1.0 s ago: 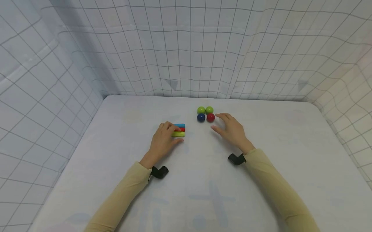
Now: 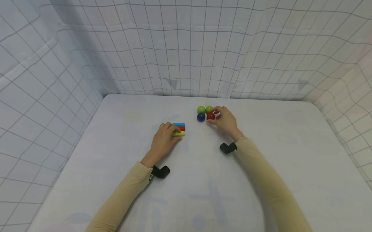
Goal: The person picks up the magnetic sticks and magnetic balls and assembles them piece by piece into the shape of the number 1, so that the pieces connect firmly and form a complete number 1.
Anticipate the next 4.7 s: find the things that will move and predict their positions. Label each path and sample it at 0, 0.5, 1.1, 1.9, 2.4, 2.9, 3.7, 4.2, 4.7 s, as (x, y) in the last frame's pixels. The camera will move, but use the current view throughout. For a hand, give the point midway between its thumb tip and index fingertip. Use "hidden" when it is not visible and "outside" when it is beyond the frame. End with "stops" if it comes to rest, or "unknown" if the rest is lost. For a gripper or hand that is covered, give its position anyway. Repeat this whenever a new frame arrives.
yellow-green magnetic stick: (178, 134) (179, 135) (182, 136) (189, 137) (190, 136) (190, 136) (192, 136) (194, 136) (199, 134)
red magnetic ball: (211, 117) (210, 118) (212, 120) (214, 122) (213, 122) (213, 123) (213, 126) stops
left hand: (175, 136) (174, 136) (178, 137) (185, 138) (186, 137) (187, 136) (188, 137) (190, 137) (195, 135)
right hand: (203, 117) (202, 119) (205, 121) (207, 122) (206, 122) (206, 124) stops

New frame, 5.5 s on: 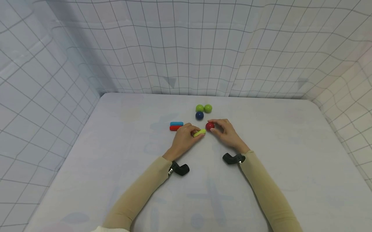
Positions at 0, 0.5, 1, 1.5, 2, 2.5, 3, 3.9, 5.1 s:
yellow-green magnetic stick: (199, 133) (201, 132) (201, 132) (201, 132) (202, 132) (204, 133) (205, 133) stops
left hand: (196, 133) (197, 132) (197, 132) (197, 132) (197, 132) (200, 132) (201, 133) (198, 128) (194, 113)

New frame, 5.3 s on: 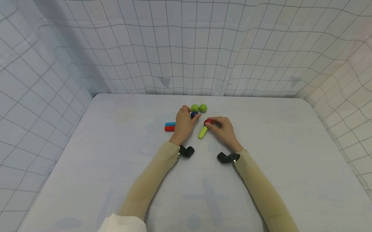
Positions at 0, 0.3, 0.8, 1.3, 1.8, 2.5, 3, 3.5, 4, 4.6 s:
dark blue magnetic ball: (194, 115) (193, 115) (193, 115) (194, 118) (195, 119) (196, 123) (194, 127) (193, 131) (193, 135) (194, 137)
left hand: (190, 113) (190, 113) (190, 114) (190, 117) (192, 118) (194, 122) (192, 126) (189, 131) (189, 135) (191, 137)

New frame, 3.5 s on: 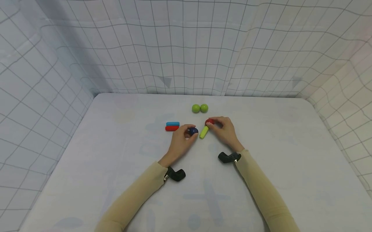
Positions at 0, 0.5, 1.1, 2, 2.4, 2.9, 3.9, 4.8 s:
dark blue magnetic ball: (194, 131) (194, 135) (195, 137) (197, 138) (197, 139) (198, 139) (199, 139) (201, 140)
left hand: (190, 131) (190, 135) (192, 136) (193, 139) (194, 139) (194, 140) stops

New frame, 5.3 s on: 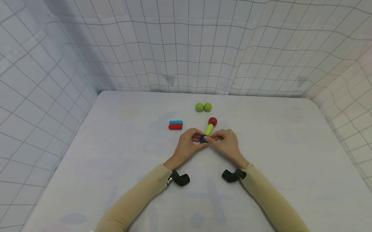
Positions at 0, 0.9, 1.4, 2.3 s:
left hand: (200, 140) (201, 140) (200, 140) (182, 127)

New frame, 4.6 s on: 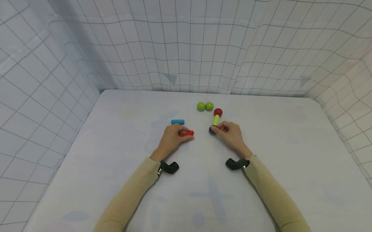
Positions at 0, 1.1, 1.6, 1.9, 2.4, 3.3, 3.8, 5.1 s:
red magnetic stick: (188, 133) (203, 136) (207, 139) (209, 139) stops
left hand: (185, 135) (198, 137) (204, 137) (206, 137) stops

